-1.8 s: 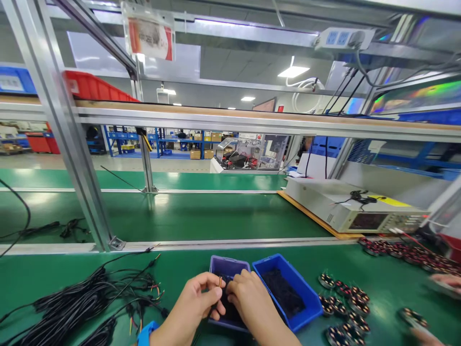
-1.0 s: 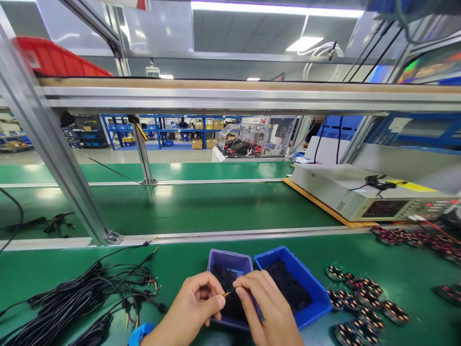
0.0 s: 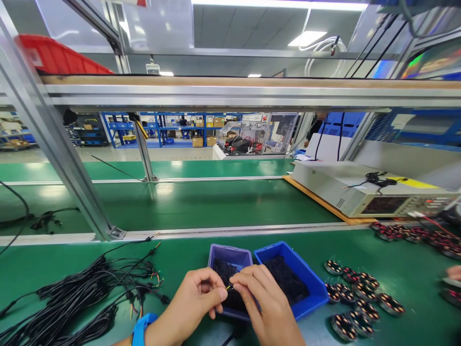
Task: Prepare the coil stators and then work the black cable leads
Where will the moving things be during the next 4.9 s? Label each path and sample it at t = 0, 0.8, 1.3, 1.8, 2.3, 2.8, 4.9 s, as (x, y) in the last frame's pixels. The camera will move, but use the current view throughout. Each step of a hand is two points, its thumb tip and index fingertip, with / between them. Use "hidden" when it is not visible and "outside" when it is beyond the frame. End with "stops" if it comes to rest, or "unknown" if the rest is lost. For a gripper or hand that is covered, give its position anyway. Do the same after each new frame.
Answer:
black bundled cable with stripped leads: (223, 296) (222, 298) (222, 300) (223, 298) (224, 299) (222, 302) (181, 204)
left hand: (234, 286)/(223, 293) (233, 289)/(224, 295) (233, 289)/(223, 297) (232, 290)/(223, 297) (234, 295)/(224, 297) (234, 297)/(225, 299) (208, 207)/(206, 202)
right hand: (242, 278)/(231, 285) (240, 279)/(229, 284) (241, 278)/(233, 287) (238, 281)/(228, 291) (236, 281)/(232, 282) (229, 283)/(226, 285) unknown

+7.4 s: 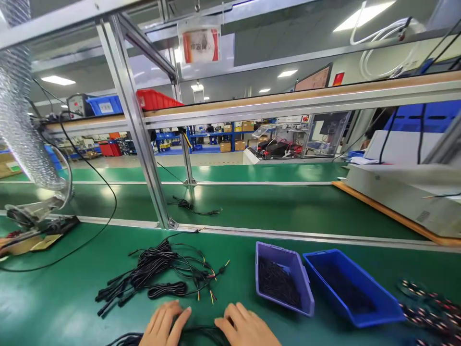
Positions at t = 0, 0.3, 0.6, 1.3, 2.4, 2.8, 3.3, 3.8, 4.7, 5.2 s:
black bundled cable with stripped leads: (191, 334) (165, 311) (222, 317) (247, 283) (267, 274) (266, 274) (264, 274) (267, 276) stops
left hand: (186, 331)/(191, 310) (232, 336)/(236, 319) (217, 310)/(225, 306) (257, 276)/(251, 287) (280, 276)/(275, 280) (278, 274)/(275, 281) (278, 273)/(274, 277) (282, 277)/(276, 283) (282, 276)/(275, 283) (287, 279)/(279, 288)
right hand: (225, 332)/(218, 321) (275, 270)/(268, 267) (268, 280)/(268, 282) (283, 267)/(273, 270) (294, 266)/(285, 270) (292, 266)/(283, 267) (285, 269)/(276, 272) (298, 268)/(287, 274) (292, 273)/(279, 276) (285, 267)/(278, 273)

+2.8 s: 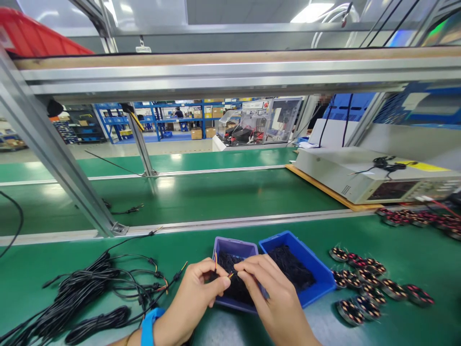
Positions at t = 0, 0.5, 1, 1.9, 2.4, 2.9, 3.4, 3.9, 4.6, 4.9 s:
black bundled cable with stripped leads: (218, 281) (216, 280) (218, 283) (218, 282) (220, 285) (220, 287) (220, 287) (220, 287) (219, 282) (217, 293)
left hand: (231, 275)/(227, 284) (231, 275)/(227, 279) (234, 281)/(228, 288) (234, 279)/(228, 287) (238, 283)/(230, 293) (239, 285)/(231, 294) (236, 286)/(230, 296) (236, 289)/(231, 297) (233, 282)/(225, 274) (222, 261)/(225, 277)
right hand: (244, 266)/(235, 270) (237, 270)/(229, 274) (250, 268)/(238, 277) (244, 273)/(232, 279) (236, 270)/(230, 275) (245, 270)/(235, 282) (243, 271)/(235, 285) (242, 271)/(236, 288) (235, 282)/(227, 284) (236, 271)/(234, 272)

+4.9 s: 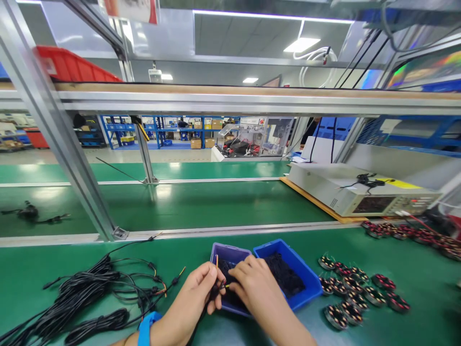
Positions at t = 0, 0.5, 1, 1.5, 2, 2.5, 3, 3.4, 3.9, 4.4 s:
left hand: (220, 261)/(222, 278) (233, 274)/(228, 287) (231, 276)/(223, 287) (231, 279)/(226, 289) (233, 279)/(227, 291) (236, 286)/(229, 297) (233, 283)/(227, 294) (232, 286)/(227, 297) (233, 283)/(228, 295) (232, 282)/(227, 294)
right hand: (232, 275)/(230, 276) (233, 270)/(227, 276) (241, 268)/(236, 278) (242, 269)/(236, 279) (239, 267)/(236, 280) (239, 271)/(232, 271) (239, 272)/(231, 275) (241, 272)/(233, 275) (232, 275)/(227, 284) (232, 272)/(228, 278)

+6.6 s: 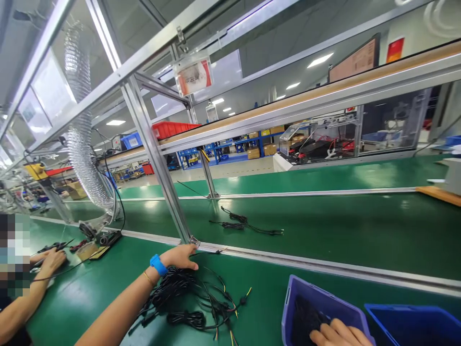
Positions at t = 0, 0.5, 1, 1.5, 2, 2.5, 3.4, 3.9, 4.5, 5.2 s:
black bundled cable with stripped leads: (176, 274) (155, 256) outside outside outside outside (300, 342) (297, 336) (303, 340) (303, 340)
left hand: (202, 256)/(202, 249) (166, 226)/(167, 224) outside outside outside outside (320, 335)/(310, 344) (320, 333)/(304, 341) (316, 333)/outside (319, 337)/outside

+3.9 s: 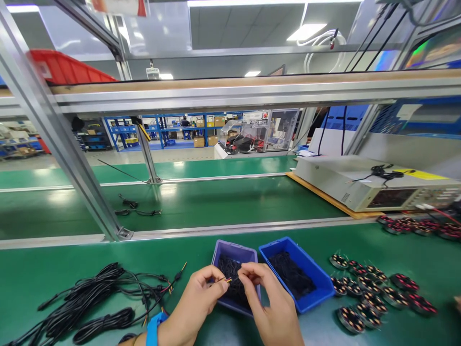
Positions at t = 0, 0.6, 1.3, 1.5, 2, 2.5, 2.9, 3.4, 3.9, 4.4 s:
black bundled cable with stripped leads: (218, 285) (221, 286) (221, 286) (221, 286) (219, 289) (222, 293) (220, 289) (217, 286) (215, 290) (206, 283)
left hand: (233, 276)/(223, 285) (231, 277)/(226, 290) (232, 279)/(225, 291) (231, 279)/(225, 293) (232, 279)/(226, 293) (235, 283)/(228, 297) (231, 276)/(226, 290) (226, 285)/(221, 278) (221, 273)/(216, 280) (216, 267)/(210, 269)
right hand: (246, 272)/(241, 270) (239, 278)/(232, 279) (239, 274)/(241, 274) (237, 274)/(239, 276) (238, 273)/(234, 274) (237, 275)/(234, 278) (241, 273)/(232, 269) (236, 281)/(231, 288) (239, 286)/(239, 295) (242, 275)/(236, 283)

